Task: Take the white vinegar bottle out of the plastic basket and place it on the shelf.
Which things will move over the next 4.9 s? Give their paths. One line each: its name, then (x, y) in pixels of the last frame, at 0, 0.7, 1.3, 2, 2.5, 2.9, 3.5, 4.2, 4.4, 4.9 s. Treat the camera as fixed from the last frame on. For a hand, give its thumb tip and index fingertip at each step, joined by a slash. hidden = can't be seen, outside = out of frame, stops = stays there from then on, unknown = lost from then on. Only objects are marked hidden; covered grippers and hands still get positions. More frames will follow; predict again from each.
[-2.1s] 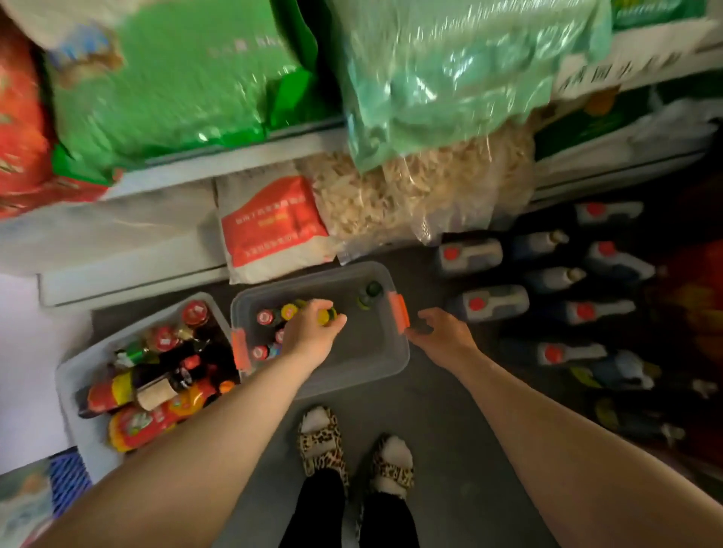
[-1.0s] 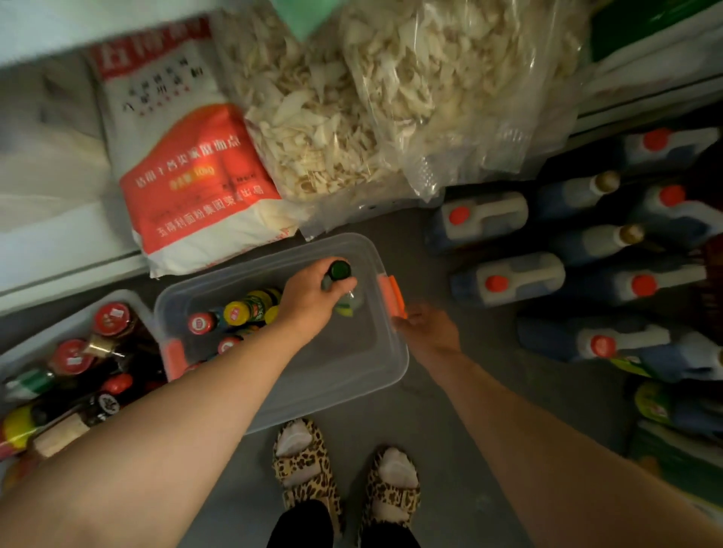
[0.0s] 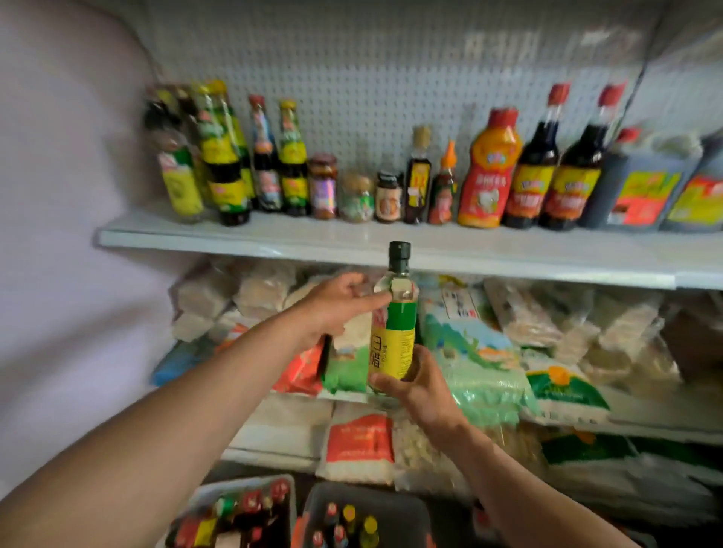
white vinegar bottle with green cap: (394, 325) (218, 206) (155, 182) (165, 174) (161, 172) (162, 171) (164, 173) (160, 171) (161, 167) (165, 166)
left hand: (390, 292)/(375, 281) (231, 189)/(225, 185) (158, 174)/(157, 164) (161, 152)/(160, 146) (159, 132)/(153, 126) (161, 134)/(153, 121) (162, 137)/(160, 125) (144, 102)/(149, 95) (148, 101)/(151, 95) (155, 105)/(156, 97)
right hand: (372, 381)/(394, 353) (212, 259)/(236, 233) (150, 222)/(178, 202) (162, 212)/(187, 196) (165, 211)/(187, 195) (167, 214)/(189, 195) (168, 215)/(190, 196) (169, 218)/(194, 201) (172, 215)/(192, 198) (173, 212)/(194, 198)

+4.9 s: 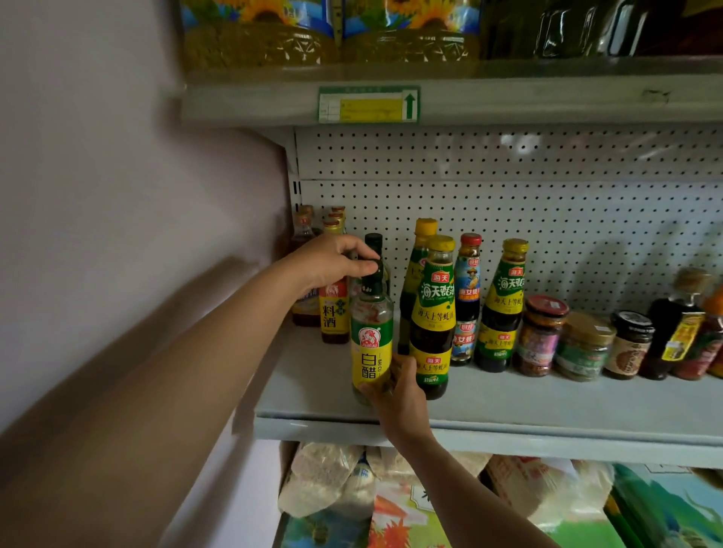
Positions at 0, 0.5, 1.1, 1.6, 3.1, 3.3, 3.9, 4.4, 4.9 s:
white vinegar bottle with green cap: (371, 337) (365, 323) (366, 305) (366, 302) (362, 299) stops
left hand: (377, 266)/(381, 257) (374, 257)/(376, 252) (372, 245)/(376, 239) (371, 244)/(374, 239) (367, 240)/(373, 236) (366, 240)/(373, 236) (365, 239)/(373, 236) (365, 239)/(371, 236) (359, 247)/(356, 229)
right hand: (360, 387)/(386, 365) (356, 367)/(382, 347) (356, 345)/(379, 331) (360, 315)/(381, 302) (388, 266)/(382, 264) (387, 269)/(380, 260) (381, 269)/(364, 264) (382, 267)/(369, 265) (382, 294)/(379, 278)

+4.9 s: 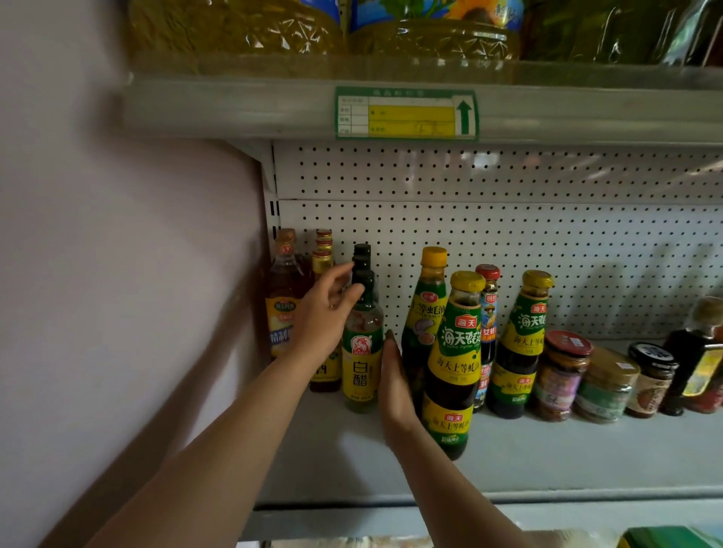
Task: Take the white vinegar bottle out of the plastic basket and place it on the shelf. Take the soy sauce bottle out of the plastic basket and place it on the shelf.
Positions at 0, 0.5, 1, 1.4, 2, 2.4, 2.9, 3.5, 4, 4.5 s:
white vinegar bottle with green cap: (361, 345) (362, 342) (362, 337) (360, 332) (359, 329) (359, 329) (359, 335) stops
left hand: (360, 285)/(355, 262) (352, 352)/(341, 344) (355, 345)/(345, 346) (349, 338)/(341, 359) (352, 337)/(346, 351) (344, 355)/(337, 367) (344, 465)/(308, 427) outside outside outside
right hand: (386, 337)/(382, 319) (375, 365)/(381, 349) (378, 357)/(383, 339) (375, 352)/(379, 333) (377, 349)/(381, 330) (378, 368)/(377, 357) (378, 462)/(375, 412) outside outside outside

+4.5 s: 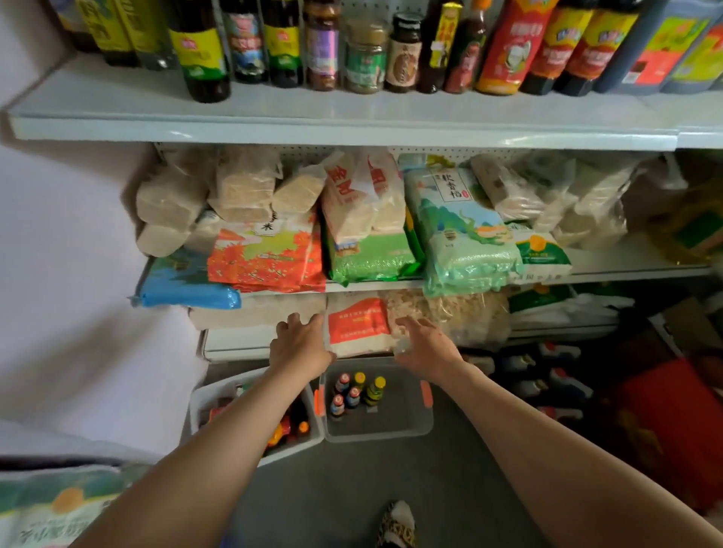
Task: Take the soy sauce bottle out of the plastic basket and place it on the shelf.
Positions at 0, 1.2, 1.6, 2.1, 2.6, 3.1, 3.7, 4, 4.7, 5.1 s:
large dark sauce bottle with yellow cap: (375, 391) (375, 391) (380, 387) (380, 383) (403, 358) (425, 223) (242, 31) (184, 0) outside outside
left hand: (334, 354)/(322, 316) (388, 391)/(370, 376) (388, 389)/(381, 376) (386, 381)/(379, 374) (405, 320)/(394, 322) (441, 150)/(415, 152) (268, 56)/(241, 22) (216, 29)/outside (202, 23)/(167, 4) (201, 16)/outside
right hand: (398, 356)/(399, 320) (426, 394)/(431, 403) (425, 400)/(429, 405) (426, 399)/(430, 405) (407, 394)/(409, 372) (411, 282)/(419, 253) (256, 128)/(271, 91) (202, 92)/(212, 57) (192, 76)/(198, 46) (190, 64)/(198, 37)

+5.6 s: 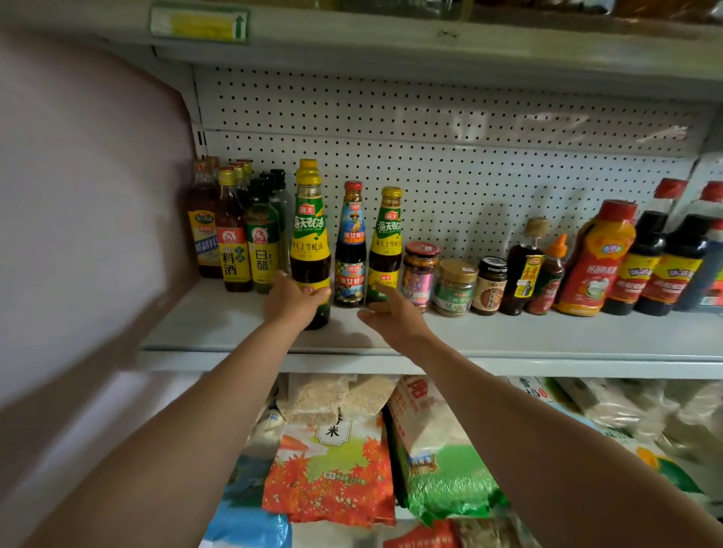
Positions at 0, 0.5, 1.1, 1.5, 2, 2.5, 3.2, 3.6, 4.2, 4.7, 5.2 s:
slim dark sauce bottle with yellow cap: outside outside outside outside outside outside outside outside (509, 401) (401, 276) (389, 265)
left hand: (329, 288)/(292, 276) (427, 403)/(376, 370) outside outside outside outside outside (561, 504)/(537, 497) (525, 308)/(493, 304) (422, 259)/(400, 236) (403, 252)/(387, 239)
right hand: (358, 312)/(374, 286) (478, 407)/(475, 367) outside outside outside outside outside outside (506, 472)/(492, 424) (389, 326)/(406, 299) (376, 307)/(397, 278)

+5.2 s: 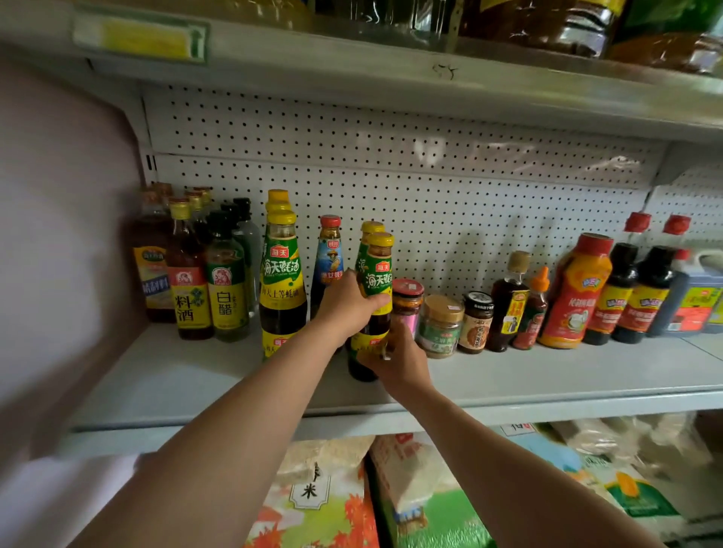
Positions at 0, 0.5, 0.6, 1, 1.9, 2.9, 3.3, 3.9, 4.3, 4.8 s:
large dark sauce bottle with yellow cap: (282, 294) (282, 294) (282, 294) (289, 298) (284, 292) (281, 278) (280, 278) (276, 280) stops
left hand: (387, 293)/(367, 278) (340, 331)/(321, 329) (297, 326)/(275, 328) (286, 235)/(270, 215) (289, 225)/(285, 209) (281, 215)/(278, 201) (281, 213)/(279, 200) (275, 213)/(274, 200) (260, 192)/(273, 198) (245, 191)/(269, 194)
right hand: (359, 355)/(380, 319) (376, 353)/(393, 345) (363, 352)/(375, 345) (282, 338)/(309, 323) (272, 332)/(299, 319) (271, 313)/(294, 299) (269, 305)/(293, 294) (288, 271)/(271, 273) (293, 247)/(271, 254) (290, 240)/(271, 250)

